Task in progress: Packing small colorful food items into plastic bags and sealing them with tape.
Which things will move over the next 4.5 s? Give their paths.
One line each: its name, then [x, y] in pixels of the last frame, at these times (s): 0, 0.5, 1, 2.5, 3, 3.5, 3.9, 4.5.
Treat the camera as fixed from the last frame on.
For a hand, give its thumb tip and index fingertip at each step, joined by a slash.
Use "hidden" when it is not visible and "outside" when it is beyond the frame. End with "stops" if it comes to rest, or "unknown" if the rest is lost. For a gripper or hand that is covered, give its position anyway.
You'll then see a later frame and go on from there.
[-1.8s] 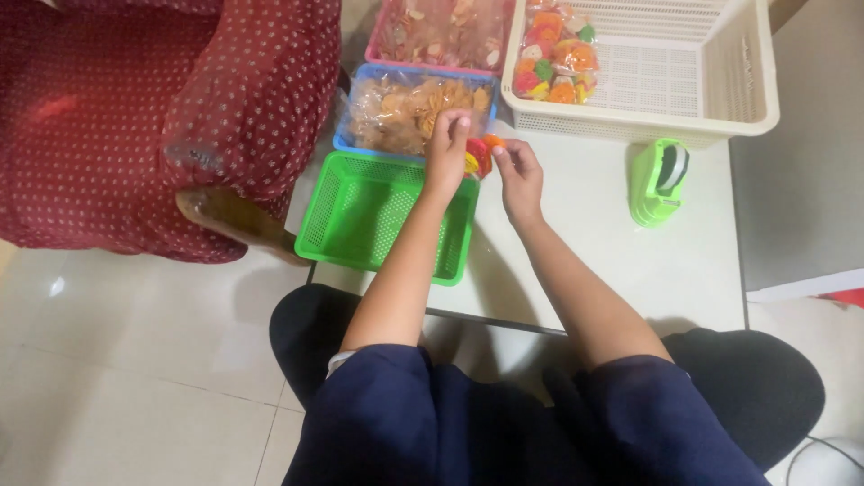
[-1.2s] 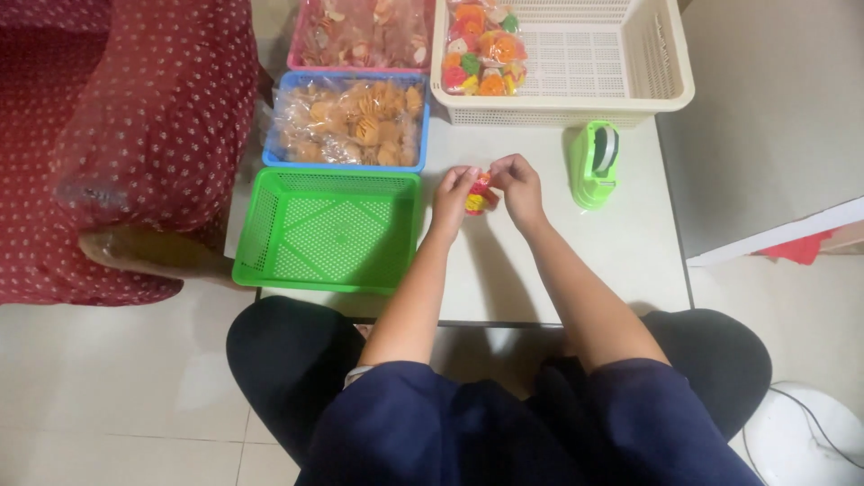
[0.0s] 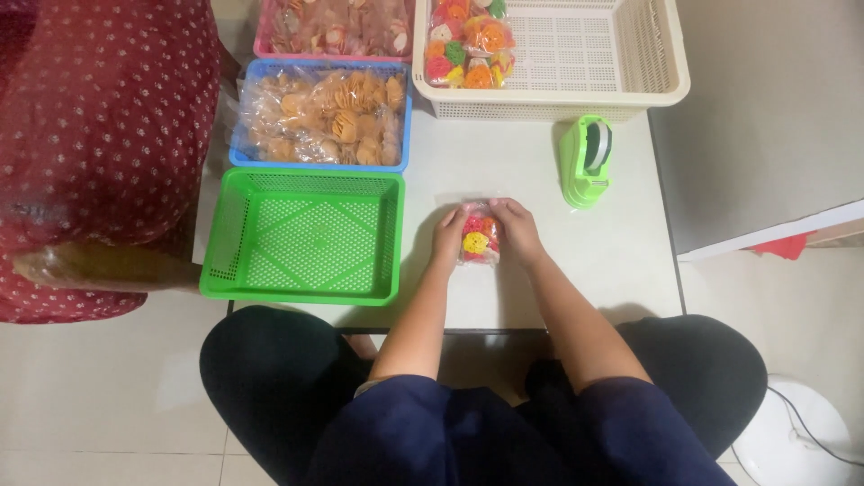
left hand: [471, 207]/[466, 207] [475, 205]/[467, 207] [475, 202]/[468, 205] [486, 215]/[482, 210] [481, 206]/[478, 199] [482, 202]/[479, 202] [486, 195]/[483, 200] [483, 213]/[479, 208]

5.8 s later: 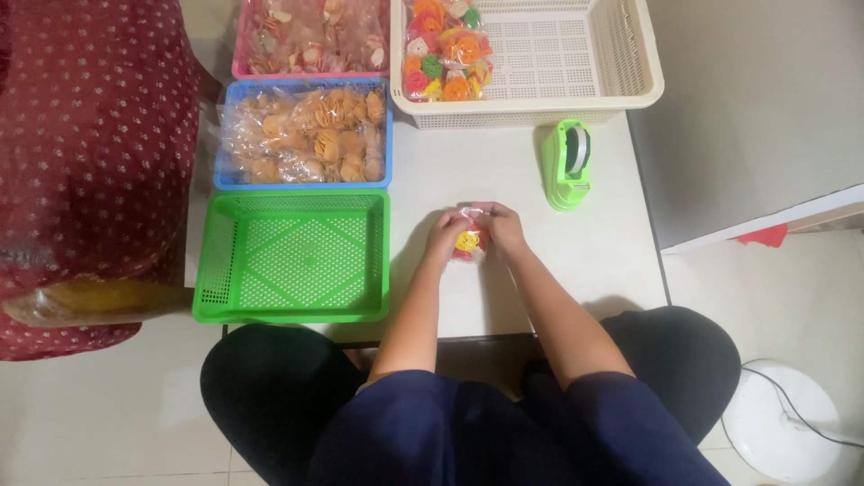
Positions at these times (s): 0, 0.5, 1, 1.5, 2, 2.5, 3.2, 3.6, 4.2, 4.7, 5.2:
left hand: [476, 222]/[468, 216] [468, 220]/[464, 217] [471, 213]/[466, 209] [470, 214]/[460, 216] [471, 214]/[459, 215] [468, 210]/[459, 209] [468, 208]/[457, 207] [466, 207]/[456, 206] stops
right hand: [475, 216]/[474, 205] [472, 219]/[470, 214] [477, 217]/[475, 210] [483, 212]/[485, 199] [477, 214]/[474, 215] [486, 203]/[490, 195] [572, 189]/[575, 178] [570, 189]/[576, 184] [575, 190]/[576, 193] [519, 199]/[515, 197] [476, 210]/[472, 199]

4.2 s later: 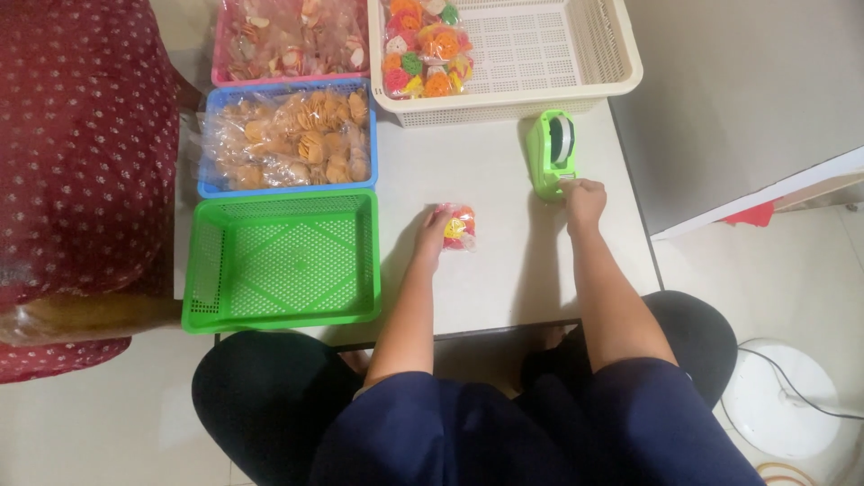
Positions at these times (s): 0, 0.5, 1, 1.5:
right hand: [563, 183]/[564, 186] [508, 195]/[504, 192] [465, 207]/[460, 197] [467, 209]/[491, 187]

